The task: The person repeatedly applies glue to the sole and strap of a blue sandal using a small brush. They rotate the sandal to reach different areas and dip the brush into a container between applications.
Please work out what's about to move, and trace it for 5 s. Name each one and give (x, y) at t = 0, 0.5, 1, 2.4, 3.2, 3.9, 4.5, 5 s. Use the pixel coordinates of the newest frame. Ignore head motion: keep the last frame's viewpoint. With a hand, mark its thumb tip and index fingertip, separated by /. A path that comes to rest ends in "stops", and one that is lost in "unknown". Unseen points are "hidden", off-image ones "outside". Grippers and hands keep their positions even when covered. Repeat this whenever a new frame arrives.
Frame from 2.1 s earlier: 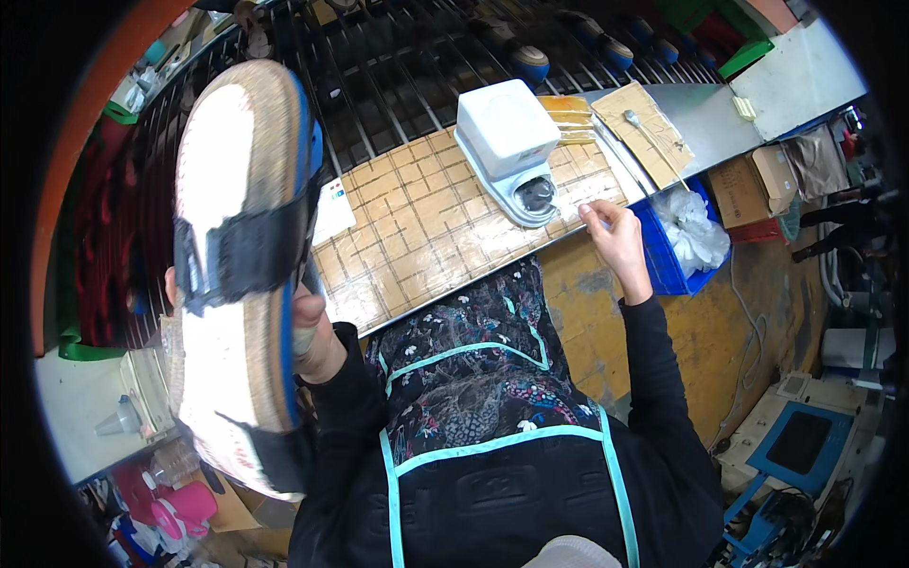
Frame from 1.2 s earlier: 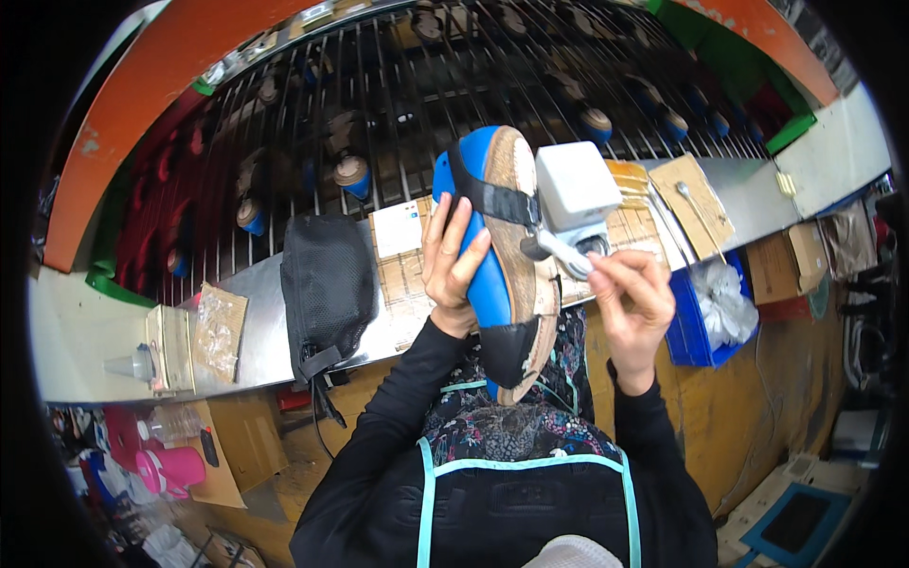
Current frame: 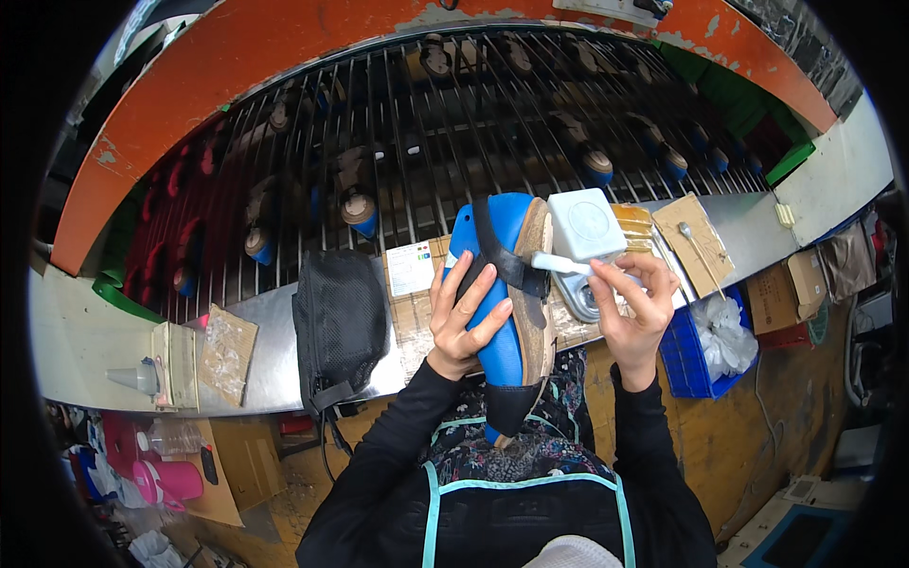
black-strapped cork sandal on blue last: (510, 312) (518, 313) (523, 315) (494, 301) (511, 303) (500, 293) (496, 286) (489, 283)
small white glue brush: (571, 267) (583, 270) (591, 289) (559, 290) (579, 264) (571, 307) (565, 284) (558, 320)
left hand: (512, 311)/(511, 303) (521, 309)/(523, 295) (528, 307)/(528, 286) (496, 288)/(500, 278) (509, 291)/(518, 281) (499, 279)/(507, 265) (496, 277)/(498, 265) (489, 266)/(490, 257)
right hand: (590, 281)/(596, 261) (606, 286)/(609, 266) (614, 293)/(616, 272) (581, 309)/(585, 290) (611, 280)/(617, 259) (594, 313)/(593, 295) (593, 300)/(596, 280) (580, 330)/(585, 309)

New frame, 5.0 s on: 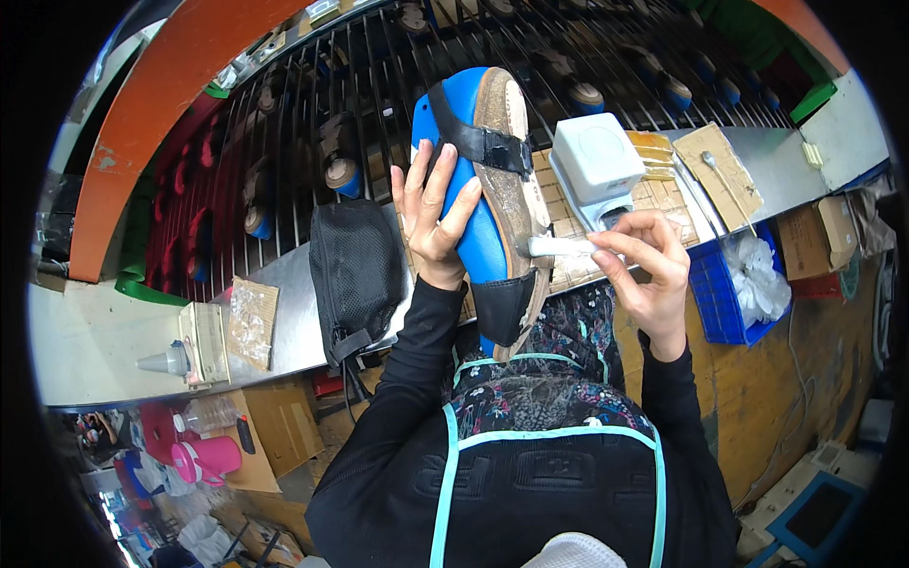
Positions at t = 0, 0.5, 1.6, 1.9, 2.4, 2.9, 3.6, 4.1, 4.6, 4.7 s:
black-strapped cork sandal on blue last: (489, 212) (496, 204) (489, 193) (493, 187) (495, 184) (495, 179) (546, 190) (559, 224) (562, 260) (565, 266)
small white glue brush: (567, 247) (584, 207) (571, 248) (577, 258) (582, 248) (580, 245) (594, 202) (592, 209) (593, 220) (596, 222)
left hand: (489, 195)/(483, 183) (489, 189)/(477, 170) (486, 176)/(469, 143) (484, 171)/(470, 131) (480, 177)/(471, 131) (477, 179)/(468, 131) (542, 224)/(525, 168) (566, 307)/(575, 245) (560, 336)/(583, 291) (559, 341)/(585, 298)
right hand: (593, 258)/(595, 235) (601, 235)/(604, 217) (586, 260)/(588, 244) (592, 270)/(594, 251) (596, 270)/(601, 251) (593, 260)/(599, 242) (602, 214)/(605, 192) (599, 217)/(598, 199) stops

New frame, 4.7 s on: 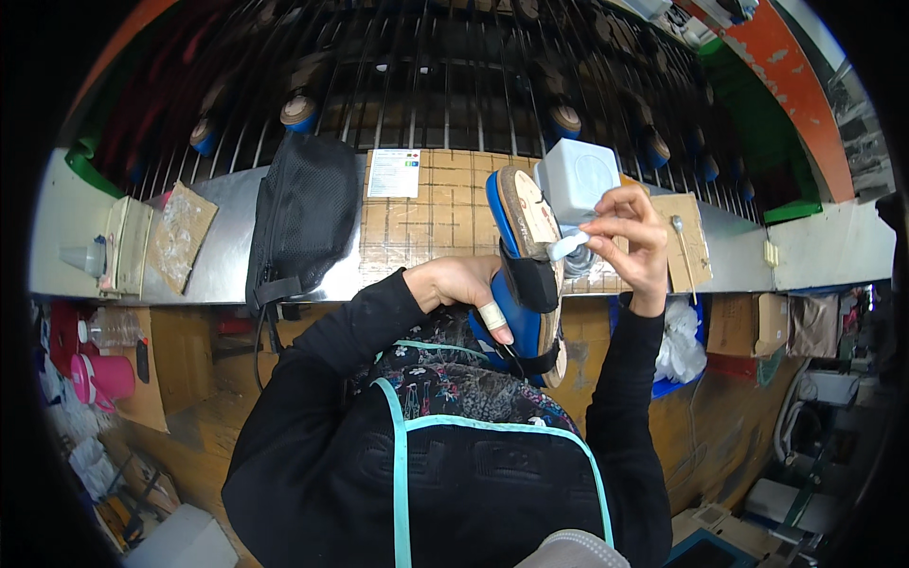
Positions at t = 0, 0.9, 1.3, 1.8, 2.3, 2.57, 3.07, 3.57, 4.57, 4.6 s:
black-strapped cork sandal on blue last: (525, 274) (410, 235) (452, 235) (499, 244) (489, 244) (496, 244) (498, 247) (489, 254) (486, 231) (487, 229)
small white glue brush: (574, 243) (593, 267) (583, 271) (548, 236) (543, 207) (551, 219) (576, 218) (534, 247) (530, 285) (530, 286)
left hand: (501, 345)/(532, 311) (384, 173)/(480, 198) (403, 185)/(447, 189) (485, 230)/(497, 215) (479, 237)/(488, 218) (486, 226)/(498, 218) (487, 191)/(518, 206) (472, 209)/(493, 219) (477, 177)/(496, 195) (477, 176)/(496, 195)
right hand: (583, 243)/(584, 224) (609, 280)/(609, 279) (592, 282)/(588, 281) (563, 253)/(570, 240) (560, 226)/(569, 210) (571, 235)/(580, 217) (587, 240)/(598, 224) (547, 268)/(555, 255) (540, 297)/(550, 282) (540, 301)/(550, 285)

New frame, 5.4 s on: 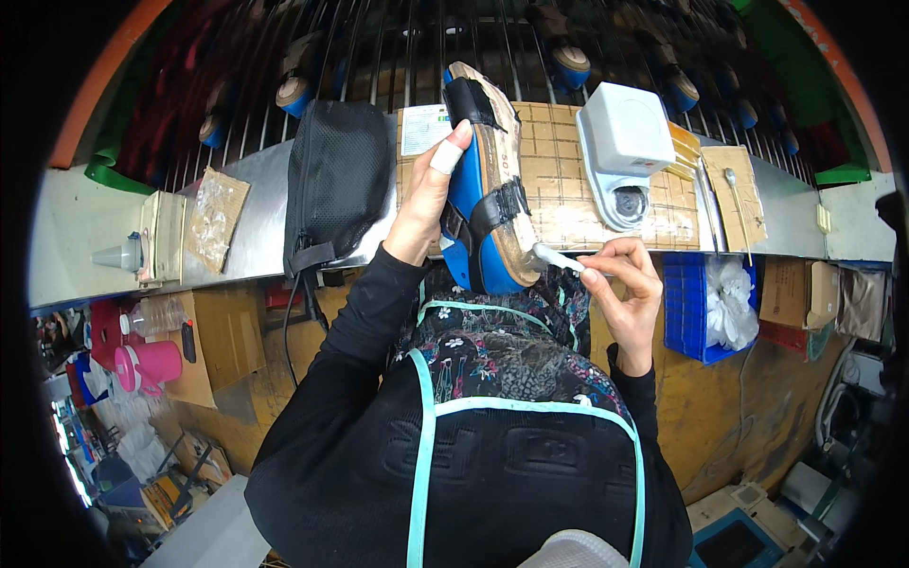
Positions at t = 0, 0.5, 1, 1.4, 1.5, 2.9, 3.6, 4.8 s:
black-strapped cork sandal on blue last: (486, 182) (482, 180) (498, 181) (518, 198) (520, 212) (540, 302) (538, 304) (500, 158)
small white glue brush: (564, 261) (555, 233) (571, 242) (582, 235) (574, 235) (555, 249) (560, 248) (550, 208)
left hand: (461, 126)/(486, 137) (468, 133)/(487, 140) (475, 107)/(507, 120) (516, 136)/(539, 138) (527, 143)/(567, 156) (590, 257)/(614, 341) (587, 256)/(610, 337) (468, 120)/(497, 122)
right hand: (579, 274)/(583, 257) (573, 252)/(580, 234) (588, 255)/(591, 232) (592, 236)/(594, 213) (588, 226)/(585, 209) (582, 237)/(572, 219) (585, 239)/(576, 219) (571, 229)/(578, 209)

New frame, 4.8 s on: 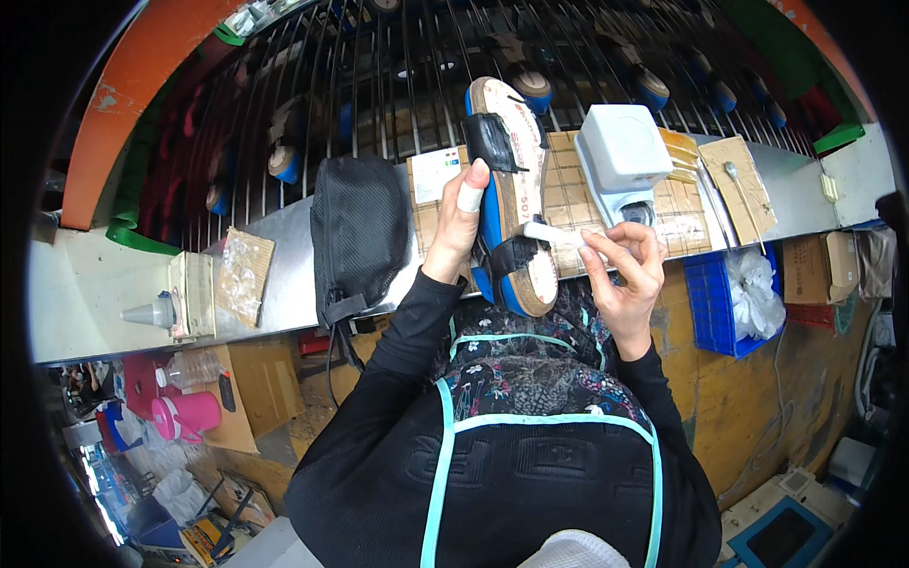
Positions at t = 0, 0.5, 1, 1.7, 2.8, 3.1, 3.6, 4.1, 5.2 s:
black-strapped cork sandal on blue last: (508, 196) (528, 207) (522, 208) (516, 207) (377, 100) (359, 107) stops
black-strapped cork sandal on blue last: (524, 80) (524, 80) (524, 80) (524, 80) (524, 80) (524, 80) (505, 85) (522, 86) (406, 219)
small white glue brush: (561, 237) (594, 145) (580, 132) (584, 117) (631, 228) (637, 146) (595, 76) (554, 25) (649, 227)
left hand: (474, 165)/(501, 160) (478, 180)/(529, 162) (484, 205)/(516, 193) (470, 191)/(519, 178) (362, 127)/(364, 125) (435, 105)/(416, 104) (484, 101)/(530, 108) (479, 95)/(549, 107) (416, 269)/(392, 175)
right hand: (584, 254)/(588, 235) (614, 168)/(617, 153) (596, 159)/(601, 143) (599, 145)/(601, 129) (633, 246)/(630, 235) (648, 164)/(638, 178) (496, 99)/(523, 86) (535, 46)/(551, 57) (660, 237)/(665, 238)

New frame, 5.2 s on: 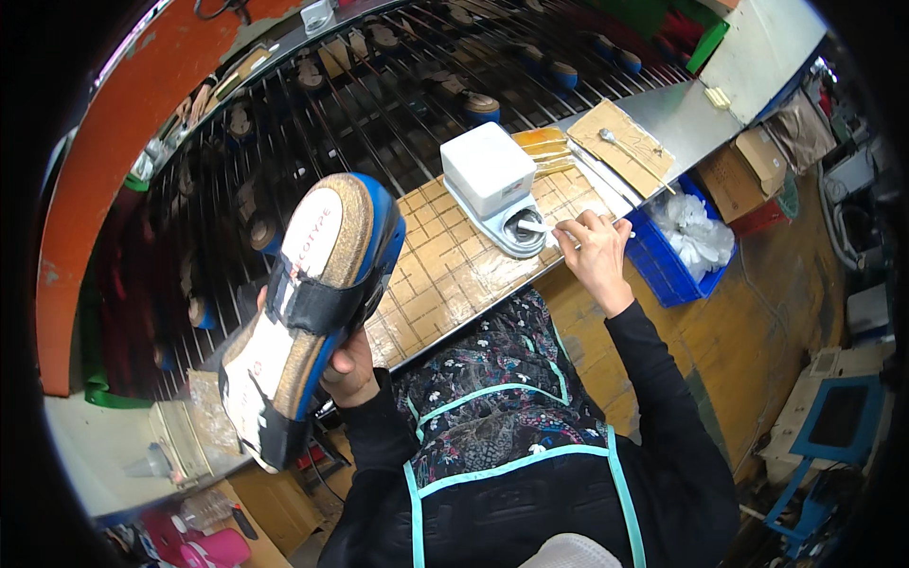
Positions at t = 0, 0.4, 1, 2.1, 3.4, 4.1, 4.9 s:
black-strapped cork sandal on blue last: (313, 319) (316, 322) (422, 303) (429, 295) (438, 295) (424, 289) (422, 289)
small white glue brush: (544, 229) (540, 229) (545, 229) (472, 201) (491, 235) (501, 271) (475, 248)
left hand: (331, 360)/(290, 285) (363, 318)/(279, 291) (392, 282)/(355, 251) (442, 286)/(432, 285) (449, 283)/(439, 272) (436, 272)/(419, 255) (425, 278)/(429, 269)
right hand: (559, 233)/(563, 232) (554, 230)/(561, 232) (556, 230)/(554, 239) (491, 215)/(491, 194) (519, 240)/(511, 218) (517, 270)/(510, 253) (502, 262)/(501, 241)

